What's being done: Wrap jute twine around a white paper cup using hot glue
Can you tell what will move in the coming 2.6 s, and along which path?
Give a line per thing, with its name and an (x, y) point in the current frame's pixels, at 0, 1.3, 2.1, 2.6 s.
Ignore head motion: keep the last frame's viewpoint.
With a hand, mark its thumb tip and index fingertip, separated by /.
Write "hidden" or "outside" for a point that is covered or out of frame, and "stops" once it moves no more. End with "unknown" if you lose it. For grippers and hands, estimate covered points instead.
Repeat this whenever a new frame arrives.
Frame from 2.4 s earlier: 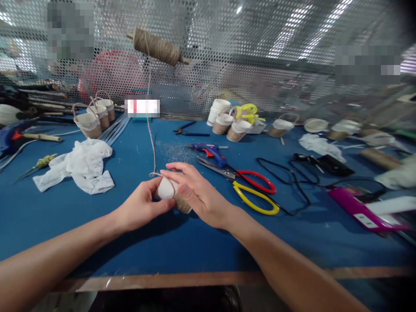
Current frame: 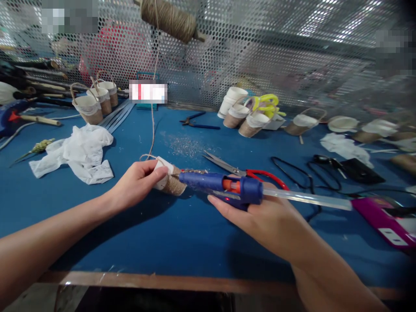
right hand: (230, 195)/(212, 198) (231, 192)/(213, 197) (227, 190)/(215, 207) (227, 191)/(218, 210)

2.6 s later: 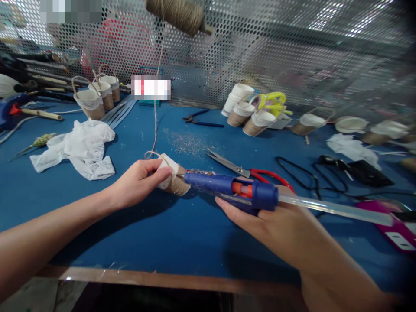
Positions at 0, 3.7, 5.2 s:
blue hot glue gun: (238, 190) (241, 183) (243, 183)
left hand: (173, 168)/(179, 177) (173, 173)/(170, 185) (170, 174)/(170, 185)
right hand: (234, 190)/(223, 209) (249, 197)/(216, 194) (254, 195)/(218, 195)

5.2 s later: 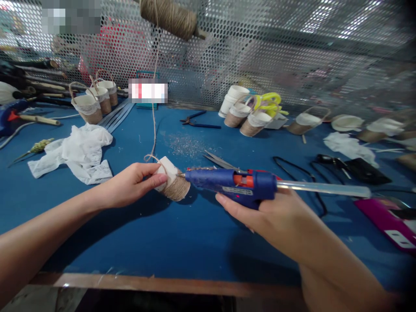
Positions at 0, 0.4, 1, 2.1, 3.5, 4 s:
white paper cup partly wrapped in twine: (173, 179) (171, 179) (173, 181) (172, 169) (183, 191) (184, 195)
blue hot glue gun: (238, 184) (233, 192) (233, 179) (242, 137) (234, 149) (234, 149)
strand of jute twine: (155, 133) (155, 133) (155, 133) (155, 133) (162, 138) (171, 138)
left hand: (167, 177)/(167, 188) (167, 175)/(167, 188) (167, 177)/(167, 188) (163, 166)/(161, 178) (174, 184)/(177, 191) (176, 187)/(186, 193)
right hand: (248, 196)/(214, 196) (241, 205)/(213, 206) (219, 189)/(232, 208) (233, 139)/(230, 142) (187, 164)/(189, 156) (191, 167)/(190, 163)

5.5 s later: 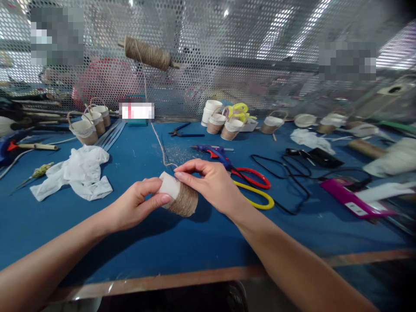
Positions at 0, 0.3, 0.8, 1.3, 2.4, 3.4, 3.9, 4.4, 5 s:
white paper cup partly wrapped in twine: (178, 195) (177, 189) (168, 177) (168, 170) (170, 171) (167, 169) (166, 173) (167, 180) (165, 177)
blue hot glue gun: (218, 154) (218, 154) (218, 154) (218, 154) (218, 154) (218, 154) (218, 154) (215, 150) (219, 144)
strand of jute twine: (161, 146) (158, 144) (155, 138) stops
left hand: (170, 196)/(168, 209) (166, 187)/(175, 190) (153, 165)/(159, 175) (146, 159)/(143, 167) (152, 164)/(146, 170) (163, 180)/(167, 170) (165, 181)/(167, 169) (169, 187)/(171, 180) (161, 183)/(160, 190)
right hand: (176, 175)/(175, 174) (184, 157)/(174, 165) (169, 188)/(170, 167) (169, 182)/(172, 160) (170, 182)/(174, 159) (170, 179)/(171, 159) (170, 178)/(169, 165) (213, 145)/(213, 143) (207, 151)/(206, 154)

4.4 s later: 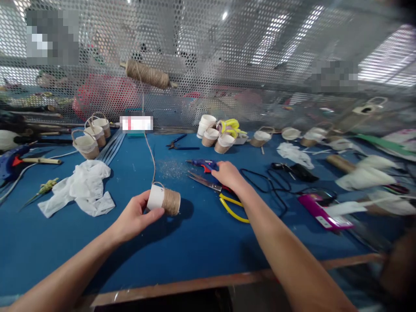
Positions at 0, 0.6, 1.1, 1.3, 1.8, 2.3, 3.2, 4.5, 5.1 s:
blue hot glue gun: (208, 166) (210, 167) (198, 191) (200, 193) (201, 199) (202, 201) (206, 198) stops
left hand: (166, 208)/(168, 199) (159, 202)/(157, 207) (157, 195)/(158, 205) (155, 195)/(155, 204) (154, 196)/(156, 203) (155, 197)/(157, 205) (154, 199)/(156, 206) (153, 199)/(159, 200) (154, 198)/(160, 200)
right hand: (207, 161)/(206, 158) (200, 174)/(199, 175) (191, 200)/(197, 206) (191, 203)/(203, 211) (193, 204)/(198, 215) (196, 204)/(196, 210) (199, 202)/(198, 209) (200, 202)/(200, 211) (199, 202)/(202, 210)

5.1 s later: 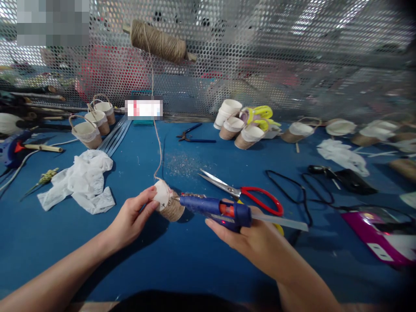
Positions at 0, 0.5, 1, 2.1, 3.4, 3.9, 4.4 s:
blue hot glue gun: (222, 210) (224, 209) (220, 213) (225, 205) (228, 205) (227, 208) (222, 212)
right hand: (213, 217)/(215, 226) (212, 216)/(215, 227) (208, 221)/(209, 223) (212, 215)/(224, 231) (214, 216)/(235, 238) (212, 220)/(234, 245) (209, 226)/(214, 235)

